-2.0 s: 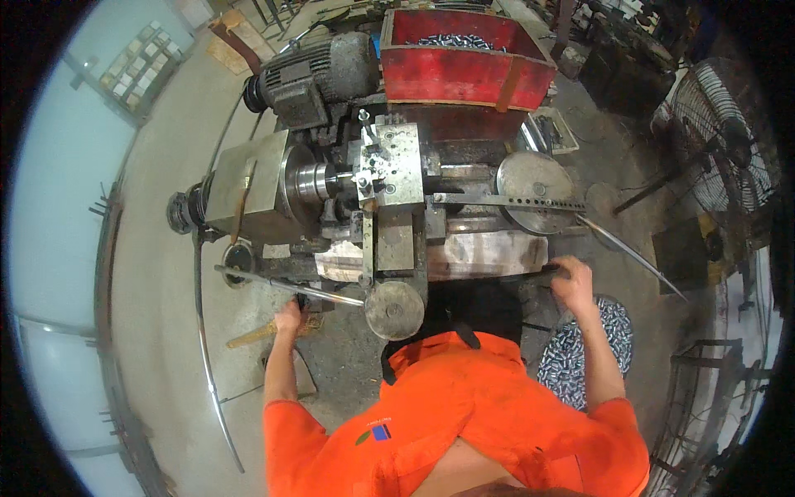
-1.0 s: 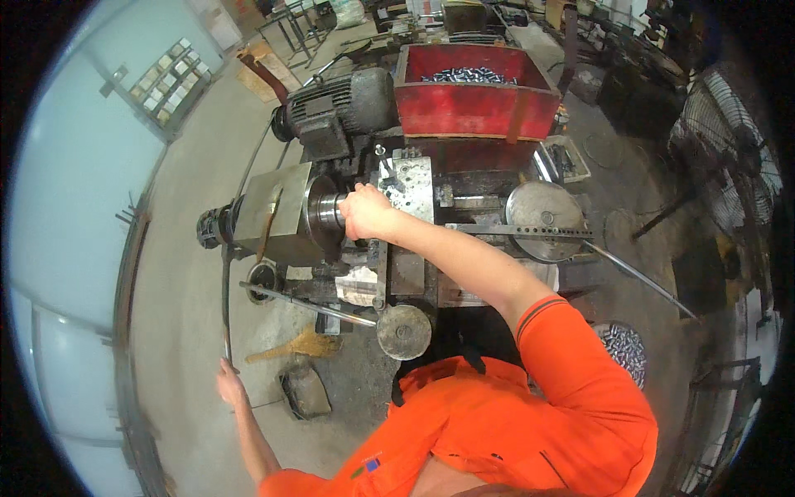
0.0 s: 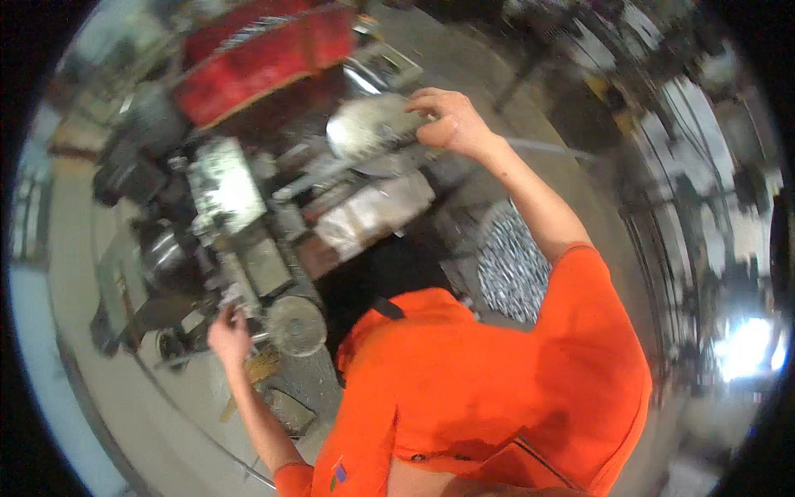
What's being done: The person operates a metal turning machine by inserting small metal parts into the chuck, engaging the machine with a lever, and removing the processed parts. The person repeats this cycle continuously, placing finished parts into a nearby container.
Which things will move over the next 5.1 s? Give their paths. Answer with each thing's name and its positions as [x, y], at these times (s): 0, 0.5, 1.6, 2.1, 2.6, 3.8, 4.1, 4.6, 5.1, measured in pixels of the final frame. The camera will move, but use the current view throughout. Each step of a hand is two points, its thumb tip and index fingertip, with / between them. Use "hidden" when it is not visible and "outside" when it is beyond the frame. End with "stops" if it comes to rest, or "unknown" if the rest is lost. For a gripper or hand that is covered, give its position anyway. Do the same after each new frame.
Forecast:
long curved metal clamping lever: [184, 412] [184, 416] [184, 416] [184, 416] [184, 416] [181, 431] [185, 426] stops
steel feed lever on large disc: [540, 145] [540, 145] [540, 145] [540, 145] [540, 145] [540, 145] [540, 145] [520, 140] [493, 196]
small metal part: hidden [502, 219] [509, 206] [292, 241] [255, 251] [206, 231] [195, 226] stops
left hand: [235, 311]/[228, 307] [227, 309]/[225, 310] [236, 312]/[234, 308] [290, 263]/[291, 269] [231, 300]/[231, 294] [190, 449]/[185, 447] [232, 359]/[224, 360] [224, 360]/[217, 359] [186, 344]/[192, 343]
right hand: [428, 130]/[415, 111] [511, 237]/[505, 227] [506, 216]/[504, 204] [332, 294]/[295, 281] [272, 287]/[249, 283] [209, 231]/[204, 228] [286, 197]/[259, 186] [512, 150]/[507, 128] [516, 225]/[518, 212]

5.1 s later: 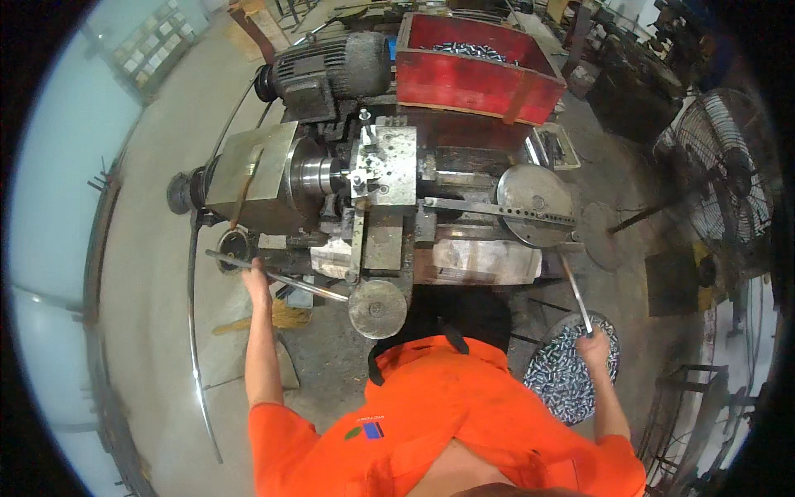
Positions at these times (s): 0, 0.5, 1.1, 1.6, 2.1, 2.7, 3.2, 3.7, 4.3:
long curved metal clamping lever: [191, 317] [191, 317] [191, 317] [191, 317] [191, 317] [196, 309] [198, 296] [222, 300] hidden
steel feed lever on large disc: [580, 304] [553, 314] [630, 269] stops
left hand: [256, 254]/[261, 257] [258, 253]/[262, 256] [261, 254]/[272, 260] [304, 285]/[293, 291] [306, 293]/[294, 294] [198, 331]/[189, 333] [206, 329]/[202, 339] [235, 339]/[225, 344] [317, 264]/[313, 252]
right hand: [581, 339]/[589, 330] [542, 357]/[542, 345] [624, 274]/[642, 253] [550, 319]/[559, 298] [538, 250]/[537, 224] [339, 191]/[342, 180] [336, 194]/[335, 183] [384, 140]/[392, 131] [589, 229]/[585, 208]

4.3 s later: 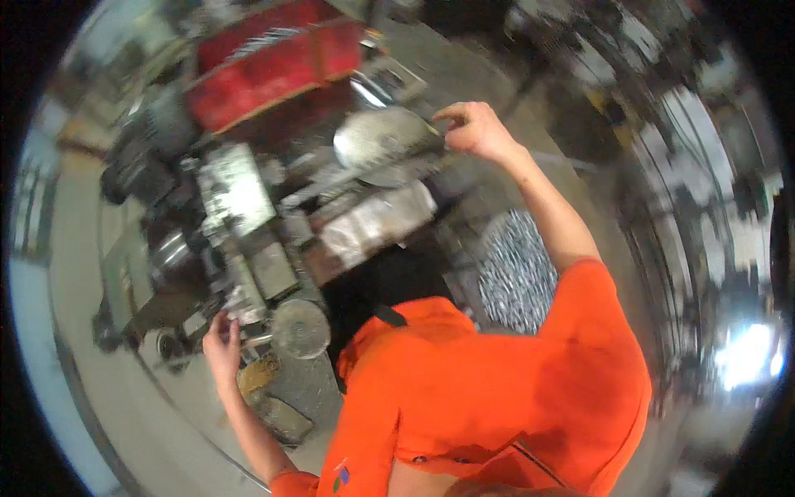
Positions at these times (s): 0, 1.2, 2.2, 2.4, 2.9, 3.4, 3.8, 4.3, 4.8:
long curved metal clamping lever: hidden [208, 448] [208, 448] [208, 448] [202, 426] [164, 440] stops
steel feed lever on large disc: [559, 160] [559, 160] [559, 160] [559, 160] [559, 160] [559, 160] [559, 160] [520, 155] [479, 221]
small metal part: hidden [496, 225] [216, 250] hidden hidden hidden [202, 229] stops
left hand: [235, 321]/[226, 313] [229, 312]/[227, 308] [198, 328]/[193, 314] [179, 418]/[166, 408] [235, 445]/[234, 449] [187, 452]/[180, 450] [253, 351]/[240, 349] [205, 368]/[204, 368] [188, 346]/[193, 346]
right hand: [457, 136]/[443, 119] [494, 232]/[489, 224] [245, 255]/[226, 247] [226, 230]/[220, 226] [217, 233]/[215, 228] [221, 235]/[214, 230] [369, 192]/[347, 177] [527, 163]/[526, 149] [506, 260]/[504, 253]

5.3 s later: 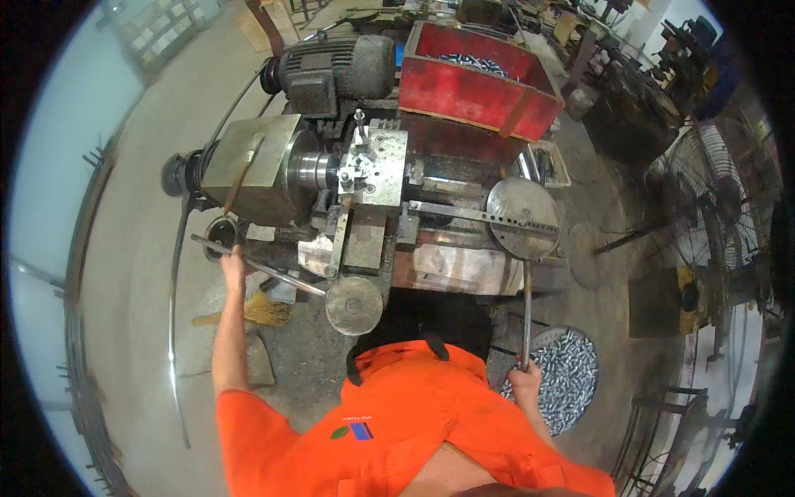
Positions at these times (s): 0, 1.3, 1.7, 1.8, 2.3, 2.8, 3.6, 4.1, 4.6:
long curved metal clamping lever: [171, 298] [171, 298] [171, 298] [171, 298] [153, 291] [179, 284] [189, 265] [185, 261] [189, 270]
steel feed lever on large disc: [527, 323] [600, 297] stops
left hand: [235, 244]/[239, 251] [282, 291]/[269, 286] [250, 294]/[245, 289] [196, 286]/[188, 280] [160, 319]/[155, 321] [196, 328]/[187, 330] [199, 285]/[194, 284] [182, 283]/[186, 282] [187, 285]/[187, 286]
right hand: [515, 372]/[516, 366] [556, 310]/[569, 288] [482, 221]/[477, 191] [412, 192]/[397, 166] [334, 183]/[338, 179] [325, 189]/[327, 181] [493, 154]/[485, 115] [566, 357]/[566, 354] [549, 345]/[554, 340]

